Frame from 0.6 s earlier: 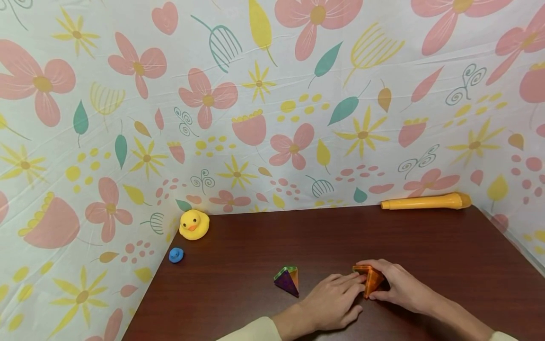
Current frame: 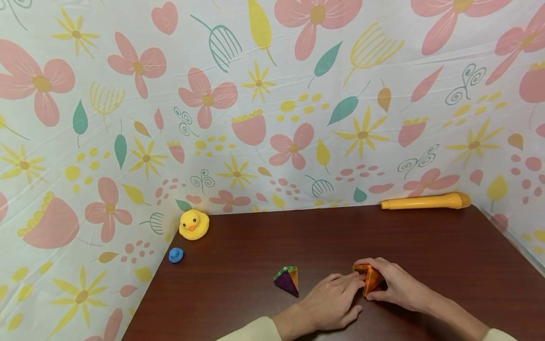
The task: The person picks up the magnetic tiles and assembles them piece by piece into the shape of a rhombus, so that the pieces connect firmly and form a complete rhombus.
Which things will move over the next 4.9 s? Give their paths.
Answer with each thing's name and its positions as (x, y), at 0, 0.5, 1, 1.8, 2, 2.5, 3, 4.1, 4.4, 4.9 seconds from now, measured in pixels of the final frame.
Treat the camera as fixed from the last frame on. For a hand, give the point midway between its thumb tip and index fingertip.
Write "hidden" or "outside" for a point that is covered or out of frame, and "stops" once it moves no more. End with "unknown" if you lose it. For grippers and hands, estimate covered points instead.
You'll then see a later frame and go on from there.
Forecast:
purple and green magnetic tile cluster: (287, 279) (287, 279) (287, 279) (287, 279) (287, 279) (288, 279) (287, 279) (293, 280) (298, 281) (303, 281)
orange magnetic tile cluster: (370, 278) (370, 278) (368, 279) (365, 281) (365, 281) (365, 280) (364, 280) (355, 281) (352, 281) (345, 282)
left hand: (372, 295) (373, 295) (363, 288) (303, 268) (300, 275) (297, 279) (296, 279) (301, 280) (305, 281) (311, 281)
right hand: (367, 280) (368, 279) (369, 280) (373, 279) (374, 279) (378, 280) (378, 280) (368, 281) (364, 281) (357, 281)

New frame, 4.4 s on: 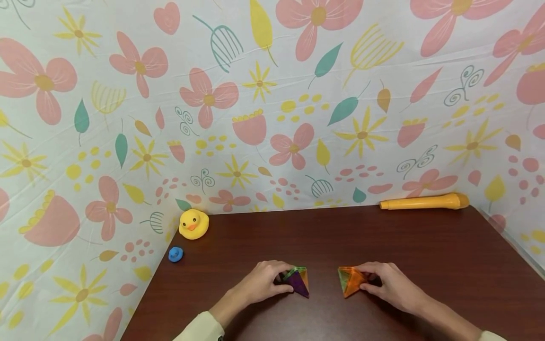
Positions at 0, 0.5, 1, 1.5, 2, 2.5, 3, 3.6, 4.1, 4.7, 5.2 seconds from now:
purple and green magnetic tile cluster: (297, 280) (303, 281) (310, 282) (315, 283) stops
orange magnetic tile cluster: (351, 280) (345, 282) (339, 283) stops
left hand: (304, 280) (310, 281) (317, 282) stops
right hand: (363, 280) (356, 281) (351, 281) (346, 281) (346, 282) (349, 283) (349, 283) (349, 282) (350, 281) (348, 280) (338, 282)

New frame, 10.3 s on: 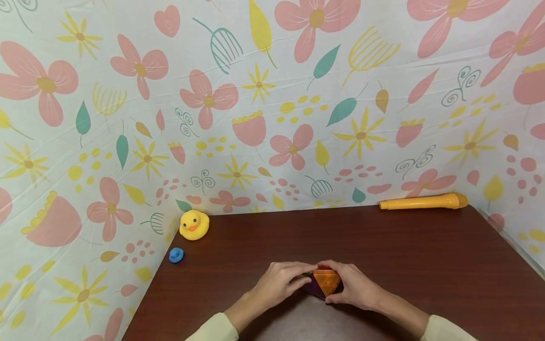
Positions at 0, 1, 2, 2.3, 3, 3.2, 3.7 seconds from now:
right hand: (328, 282) (328, 282) (339, 276) (343, 274) (346, 273) (349, 274) (350, 276)

